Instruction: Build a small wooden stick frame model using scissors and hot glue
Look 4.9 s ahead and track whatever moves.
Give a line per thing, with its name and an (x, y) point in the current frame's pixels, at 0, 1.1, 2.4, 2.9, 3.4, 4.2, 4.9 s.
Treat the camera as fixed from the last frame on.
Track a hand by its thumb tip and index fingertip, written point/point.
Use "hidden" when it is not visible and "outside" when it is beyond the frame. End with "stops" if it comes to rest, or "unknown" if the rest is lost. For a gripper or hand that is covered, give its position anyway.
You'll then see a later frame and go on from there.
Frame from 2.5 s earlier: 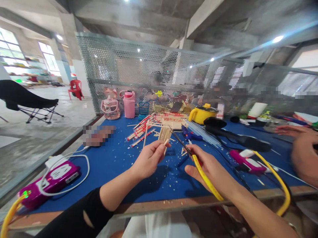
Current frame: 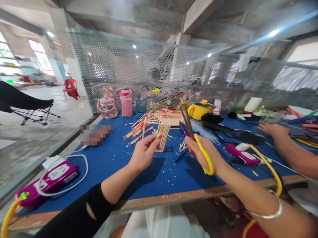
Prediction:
red and yellow handled scissors: (194, 137) (174, 141) (174, 145) stops
thin wooden stick: (159, 137) (149, 132) (155, 133) (154, 135) (154, 134) hidden hidden
left hand: (159, 141)/(162, 137) (153, 135)/(153, 129) (159, 133)/(161, 128) (157, 135)/(158, 129) (158, 135)/(160, 131) stops
right hand: (183, 139)/(191, 149) (171, 134)/(170, 131) (163, 140)/(158, 134) (162, 141)/(157, 136) (162, 142)/(157, 136) (158, 138)/(156, 131) (159, 139)/(156, 132)

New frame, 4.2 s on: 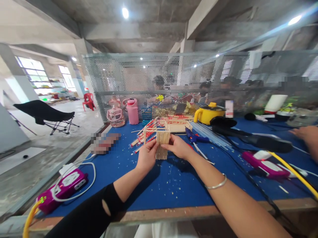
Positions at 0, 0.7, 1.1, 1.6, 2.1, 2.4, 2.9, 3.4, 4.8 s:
wooden stick frame model: (160, 143) (160, 143) (158, 144) (158, 145) (158, 145) (159, 144) (158, 144) (159, 143) (154, 155)
left hand: (160, 143)/(163, 139) (160, 143)/(164, 140) (160, 143)/(164, 140) (158, 144)/(162, 140) (155, 157)/(156, 158) (156, 157)/(156, 161) (156, 158)/(157, 162) (156, 157)/(157, 162) (143, 172)/(142, 172)
right hand: (160, 146)/(158, 139) (161, 147)/(159, 140) (162, 131)/(161, 126) (158, 133)/(155, 129) (159, 133)/(156, 129) (160, 133)/(157, 129) (159, 133)/(156, 129) (159, 133)/(157, 130) (164, 123)/(166, 123)

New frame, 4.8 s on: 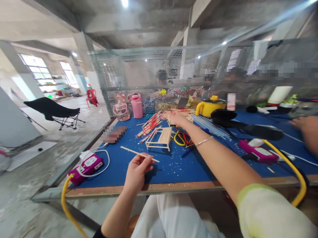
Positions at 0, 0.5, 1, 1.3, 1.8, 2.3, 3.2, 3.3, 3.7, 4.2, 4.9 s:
red and yellow handled scissors: (182, 138) (187, 135) (192, 164) (197, 163) (195, 172) (208, 196) (196, 178) (199, 179) (193, 184) (190, 187) (190, 190)
thin wooden stick: (140, 154) (133, 158) (165, 200) (176, 217) (177, 179) (164, 168) (164, 180) (164, 177) (169, 171) (172, 174) (175, 181)
left hand: (151, 155)/(149, 156) (145, 155)/(144, 157) (181, 186)/(194, 190) (184, 198)/(202, 197) (177, 176)/(179, 183) (165, 167)/(169, 172) (174, 177)/(174, 191) (173, 175)/(174, 190) (168, 172)/(171, 183) (171, 177)/(176, 182) (176, 185)/(179, 197)
right hand: (168, 115)/(169, 115) (182, 132)/(183, 132) (183, 170)/(182, 154) (184, 173)/(186, 150) (179, 178)/(186, 160) (203, 189)/(200, 193) (181, 189)/(181, 189) (188, 206)/(182, 186) (186, 196)/(188, 180) (182, 199)/(185, 180) (182, 204)/(183, 179)

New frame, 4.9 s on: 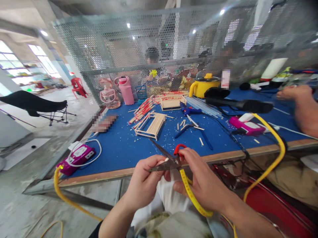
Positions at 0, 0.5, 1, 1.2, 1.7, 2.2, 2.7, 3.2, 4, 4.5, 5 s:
wooden stick frame model: (151, 125) (151, 125) (151, 125) (151, 125) (151, 125) (151, 125) (151, 125) (151, 125) (151, 118) (151, 115) (151, 114)
red and yellow handled scissors: (180, 167) (181, 166) (181, 166) (181, 169) (181, 166) (191, 145) (183, 121) (173, 119) (166, 121) stops
thin wooden stick: (166, 161) (166, 160) (167, 161) (168, 161) (166, 159) (164, 158) (143, 149) (150, 120) (170, 110) (164, 112) (163, 114)
left hand: (166, 164)/(170, 174) (167, 163)/(170, 173) (165, 164)/(170, 175) (166, 165)/(171, 173) (163, 160)/(168, 170) (166, 160)/(170, 167) (148, 124)/(151, 128) (146, 106)/(148, 106) (145, 116)/(143, 122) (146, 128)/(143, 130) (143, 125)/(138, 123)
right hand: (174, 180)/(175, 158) (175, 182)/(178, 155) (175, 182)/(177, 157) (175, 175)/(182, 168) (180, 170)/(182, 170) (183, 150)/(193, 154) (174, 120)/(180, 128) (167, 111)/(173, 116) (167, 105)/(165, 110) (162, 108)/(161, 115) (161, 112)/(158, 118)

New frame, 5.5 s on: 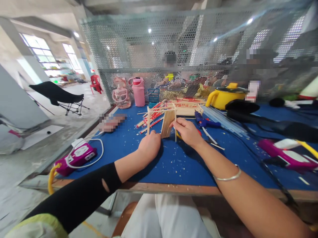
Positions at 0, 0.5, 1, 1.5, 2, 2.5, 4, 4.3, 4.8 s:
wooden stick frame model: (163, 123) (167, 123) (168, 123) (169, 125) (168, 122) (167, 124) (166, 125) (165, 122) (170, 126)
thin wooden stick: (175, 126) (178, 128) (169, 129) (169, 130) (169, 124) hidden hidden hidden hidden
left hand: (158, 138)/(161, 142) (161, 139)/(164, 139) (159, 141)/(165, 132) (160, 140)/(164, 131) (166, 135)/(169, 137) (165, 135)/(166, 141) (166, 134)/(165, 140) (168, 131)/(170, 137) (170, 137)/(171, 142)
right hand: (174, 122)/(170, 128) (176, 125)/(176, 128) (168, 129)/(166, 131) (167, 129)/(167, 132) (167, 128)/(169, 132) (179, 116)/(172, 105) (178, 117)/(166, 109) (174, 110)/(176, 107) (166, 130)/(168, 123)

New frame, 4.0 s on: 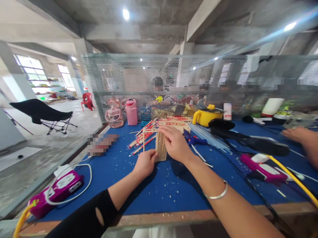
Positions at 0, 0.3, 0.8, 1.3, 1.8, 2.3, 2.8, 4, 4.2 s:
wooden stick frame model: (157, 145) (156, 142) (160, 146) (165, 144) (165, 145) (165, 145) (161, 149) (172, 137) (174, 132)
left hand: (158, 154)/(157, 161) (159, 152)/(161, 158) (161, 158)/(162, 162) (160, 164)/(161, 160) (163, 165)/(163, 163) (164, 164)/(162, 160) (156, 138)/(155, 142) (159, 138)/(159, 142) (160, 149)/(159, 154)
right hand: (167, 138)/(156, 131) (164, 131)/(166, 128) (157, 151)/(159, 143) (161, 145)/(165, 139) (161, 146)/(166, 139) (161, 147)/(166, 139) (157, 150)/(160, 139) (167, 139)/(171, 132) (172, 132)/(176, 127)

